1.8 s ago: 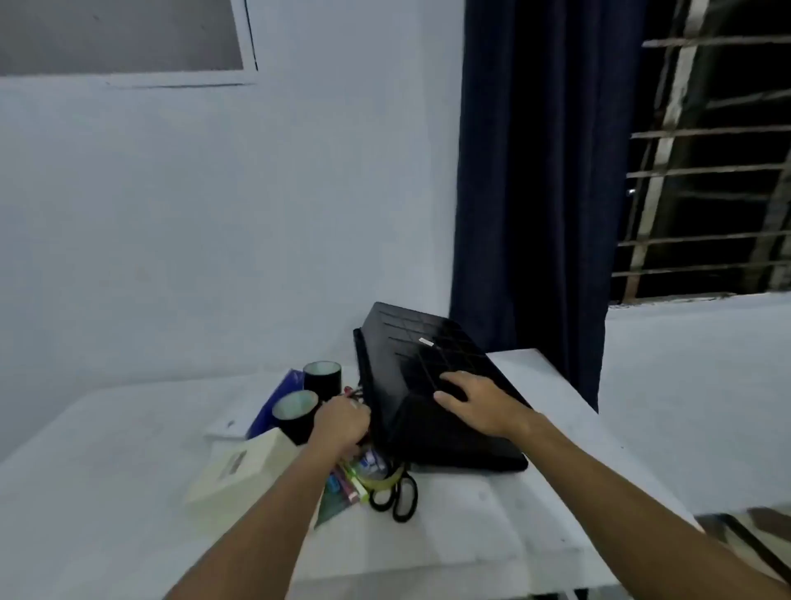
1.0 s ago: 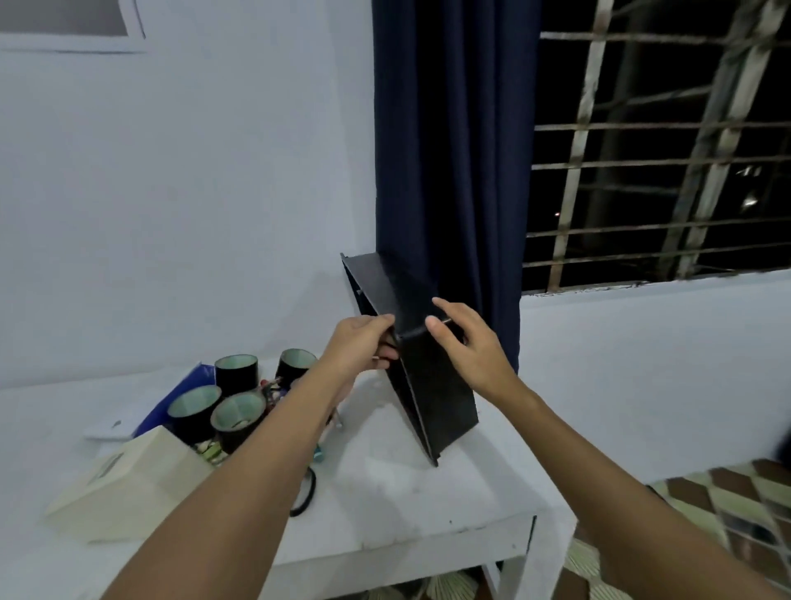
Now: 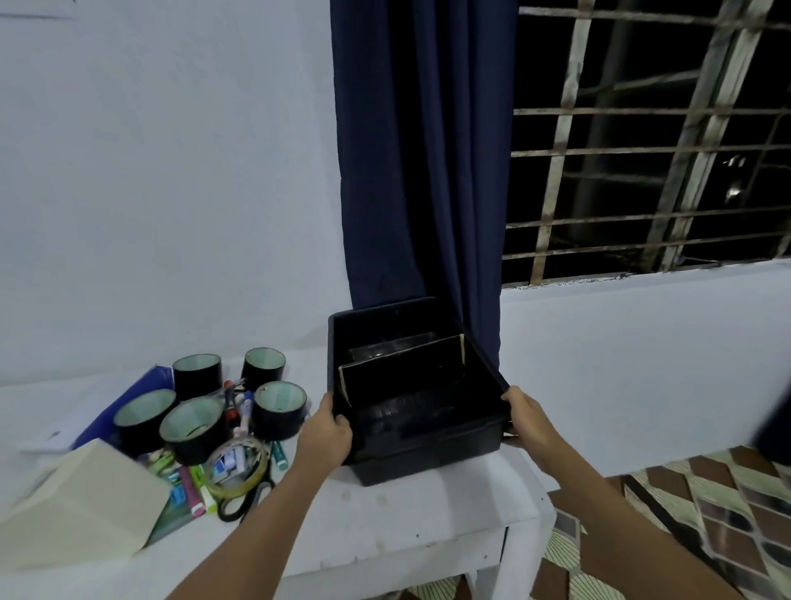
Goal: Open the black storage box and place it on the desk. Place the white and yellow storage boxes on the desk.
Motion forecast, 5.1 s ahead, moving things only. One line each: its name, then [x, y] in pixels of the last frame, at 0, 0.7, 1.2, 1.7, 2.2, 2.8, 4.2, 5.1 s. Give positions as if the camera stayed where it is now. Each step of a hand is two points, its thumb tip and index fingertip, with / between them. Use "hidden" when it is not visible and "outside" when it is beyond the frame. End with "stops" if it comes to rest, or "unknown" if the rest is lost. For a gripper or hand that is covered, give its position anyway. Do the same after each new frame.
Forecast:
black storage box: [415, 390] [407, 378] [406, 371] stops
yellow desk organizer: [84, 505] [84, 505] [84, 505] [94, 511] [82, 496] [232, 297] [278, 334] [251, 316]
left hand: [336, 416]/[335, 391] [337, 393]/[339, 373] [306, 366]/[296, 357] [34, 448]/[13, 465] outside [185, 311]/[180, 274] [268, 346]/[253, 350] [227, 316]/[221, 328]
right hand: [507, 396]/[494, 407] [490, 382]/[480, 378] [420, 369]/[417, 345] [105, 480]/[110, 436] [43, 462]/[65, 403] [206, 250]/[234, 271] [297, 318]/[299, 301] [251, 313]/[256, 303]

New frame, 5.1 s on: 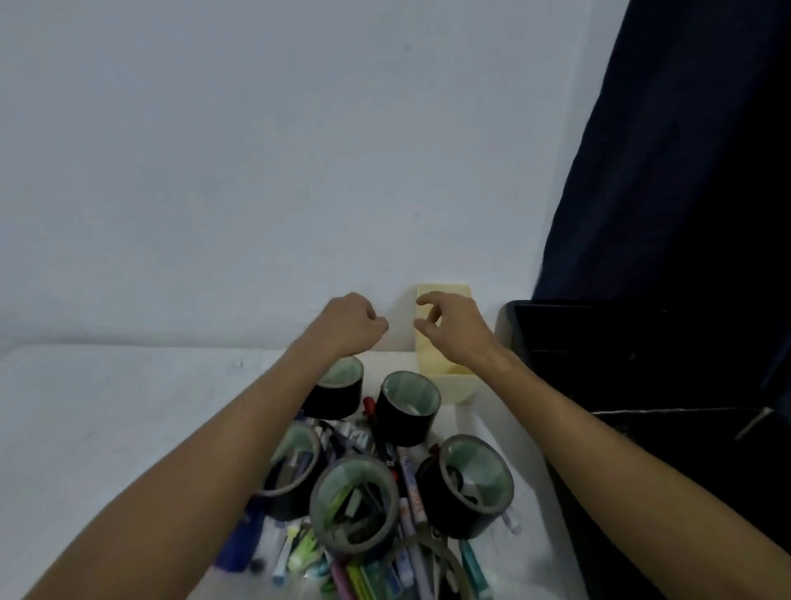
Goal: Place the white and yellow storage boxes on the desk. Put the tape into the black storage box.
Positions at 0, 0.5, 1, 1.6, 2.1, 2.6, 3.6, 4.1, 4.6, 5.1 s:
white desk organizer: [187, 459] [187, 459] [168, 438] [274, 268] [353, 280] [342, 308] stops
black tape roll: [292, 470] [292, 470] [292, 470] [292, 470] [292, 470] [292, 470] [262, 491] [242, 461] [470, 331] [596, 334]
black tape roll: [334, 387] [334, 387] [334, 387] [334, 387] [334, 387] [334, 387] [323, 388] [304, 387] [535, 318] [638, 343]
left hand: [382, 318]/[370, 334] [153, 454]/[143, 462] [69, 458]/[84, 464] [228, 208]/[210, 242] [316, 230]/[302, 256] [312, 258]/[298, 278] [273, 468]/[260, 468] [229, 451]/[225, 462] [468, 317]/[467, 318] [582, 339]/[578, 345]
right hand: [415, 317]/[417, 298] [226, 436]/[223, 375] [224, 382]/[229, 362] [286, 295]/[311, 226] [372, 287]/[380, 232] [361, 313]/[356, 265] [318, 406]/[322, 381] [327, 390]/[312, 385] [559, 338]/[538, 306] [668, 371]/[643, 349]

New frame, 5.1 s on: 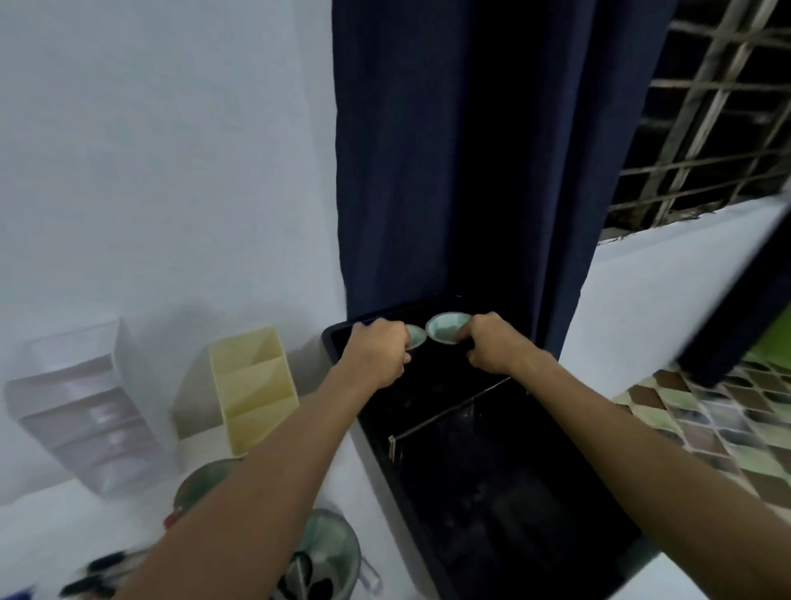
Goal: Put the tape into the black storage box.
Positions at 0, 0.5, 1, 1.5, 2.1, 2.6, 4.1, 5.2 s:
black tape roll: [408, 344] [406, 348] [406, 353] [405, 358] [403, 366] stops
black tape roll: outside outside outside outside outside outside [414, 389] hidden
black tape roll: [321, 557] [321, 557] [321, 557] [321, 557] [308, 559] [302, 555] [450, 377] [456, 385]
left hand: [400, 350]/[398, 356] [399, 362]/[401, 350] [400, 369]/[408, 358] [349, 371]/[360, 366] [188, 552]/[202, 514] outside [380, 374]/[383, 380] [255, 439]/[267, 418]
right hand: [474, 355]/[454, 340] [471, 360]/[466, 349] [466, 364]/[460, 350] [383, 366]/[377, 364] outside [310, 593]/[328, 594] [474, 398]/[468, 399] [313, 471]/[307, 467]

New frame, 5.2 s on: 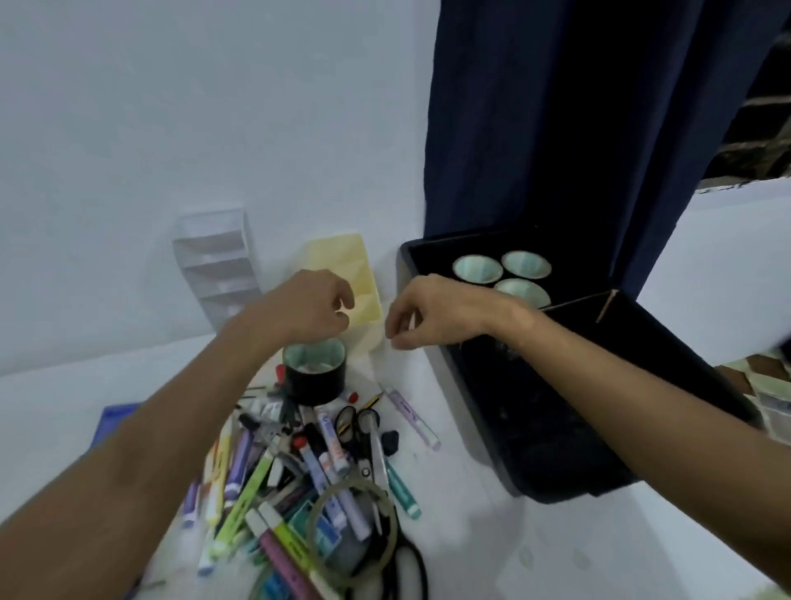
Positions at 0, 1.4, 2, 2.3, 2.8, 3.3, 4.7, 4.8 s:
black tape roll: [314, 369] [459, 254] [492, 271] stops
thin yellowish tape roll: [351, 532] [535, 331] [552, 379] [539, 386] [496, 395] [498, 396] [513, 392] [513, 392]
left hand: [345, 313]/[353, 302] [448, 260]/[453, 249] [478, 277]/[489, 255] [465, 291]/[477, 255] [453, 288]/[462, 281] [449, 287]/[458, 285] [480, 326]/[470, 315] [456, 321]/[452, 305]
right hand: [393, 340]/[387, 338] [556, 316]/[561, 327] [578, 372]/[584, 385] [561, 373]/[567, 382] [511, 374]/[524, 387] [511, 373]/[524, 385] [517, 357]/[522, 365] [507, 346]/[509, 357]

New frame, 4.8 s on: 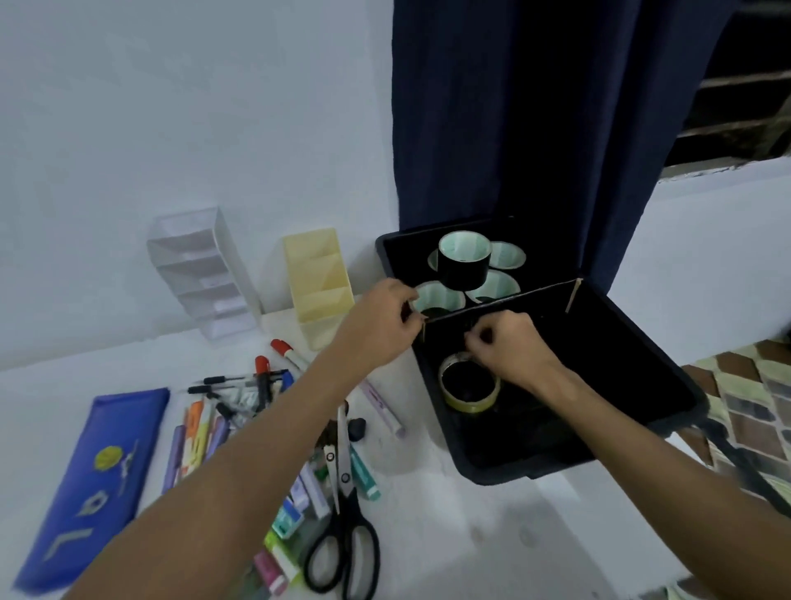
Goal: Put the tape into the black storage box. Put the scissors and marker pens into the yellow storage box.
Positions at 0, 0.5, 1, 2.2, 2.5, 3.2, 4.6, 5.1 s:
large black-handled scissors: [345, 507] [345, 507] [345, 507] [321, 538] [302, 396] [309, 171] [274, 227] [274, 227]
small black-handled scissors: [323, 422] [323, 422] [323, 422] [306, 425] [280, 345] [279, 210] [286, 246] [286, 246]
left hand: [415, 310]/[415, 295] [244, 351]/[239, 335] [271, 444]/[269, 452] [299, 394]/[297, 401] [262, 328]/[272, 321] [263, 194]/[270, 191] [271, 387]/[248, 401] [271, 385]/[252, 386]
right hand: [468, 334]/[471, 345] [303, 350]/[308, 350] [331, 441]/[335, 427] [363, 534]/[332, 543] [317, 372]/[316, 368] [321, 169]/[325, 174] [306, 372]/[311, 359] [306, 358]/[312, 346]

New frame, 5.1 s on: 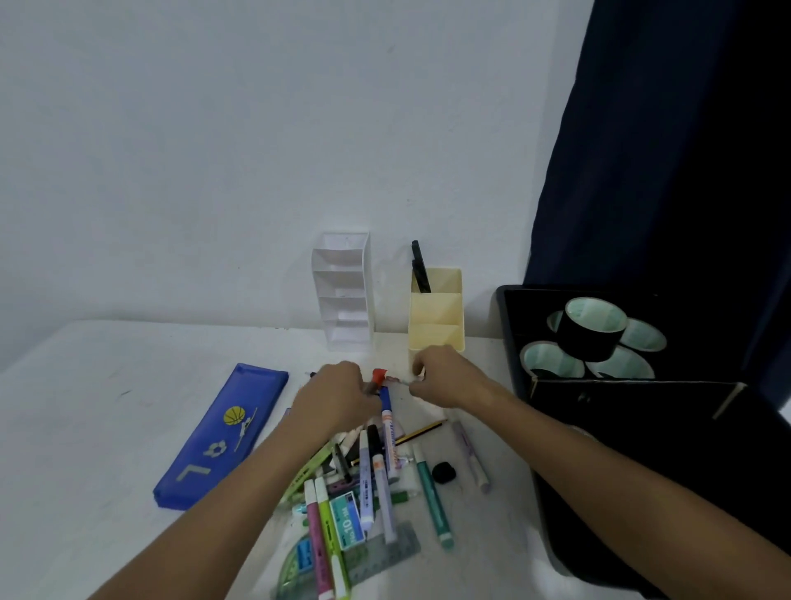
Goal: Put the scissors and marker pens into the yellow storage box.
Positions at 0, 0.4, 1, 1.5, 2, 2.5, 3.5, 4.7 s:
black marker with red cap: [373, 384] [396, 287] [424, 300] [418, 307] [415, 314] [415, 314] [415, 314] hidden
white marker with red cap: [398, 381] [445, 292] [439, 305] [431, 309] [427, 313] [427, 313] [427, 313] hidden
white marker with black cap: [381, 482] [381, 482] [381, 482] [381, 482] [381, 482] [380, 469] [437, 286] [435, 313]
white marker with blue cap: [388, 433] [388, 433] [388, 433] [388, 433] [388, 433] [387, 423] [481, 282] [446, 312]
left hand: [379, 397]/[361, 392] [388, 270]/[383, 273] [422, 290]/[421, 285] [420, 307]/[417, 300] [394, 354]/[391, 339] [403, 506]/[377, 516] [430, 268]/[429, 284] [434, 314]/[431, 319]
right hand: [412, 383]/[419, 373] [458, 273]/[456, 268] [443, 297]/[440, 292] [430, 306]/[430, 298] [412, 362]/[413, 349] [379, 457]/[408, 453] [494, 267]/[490, 278] [445, 310]/[443, 309]

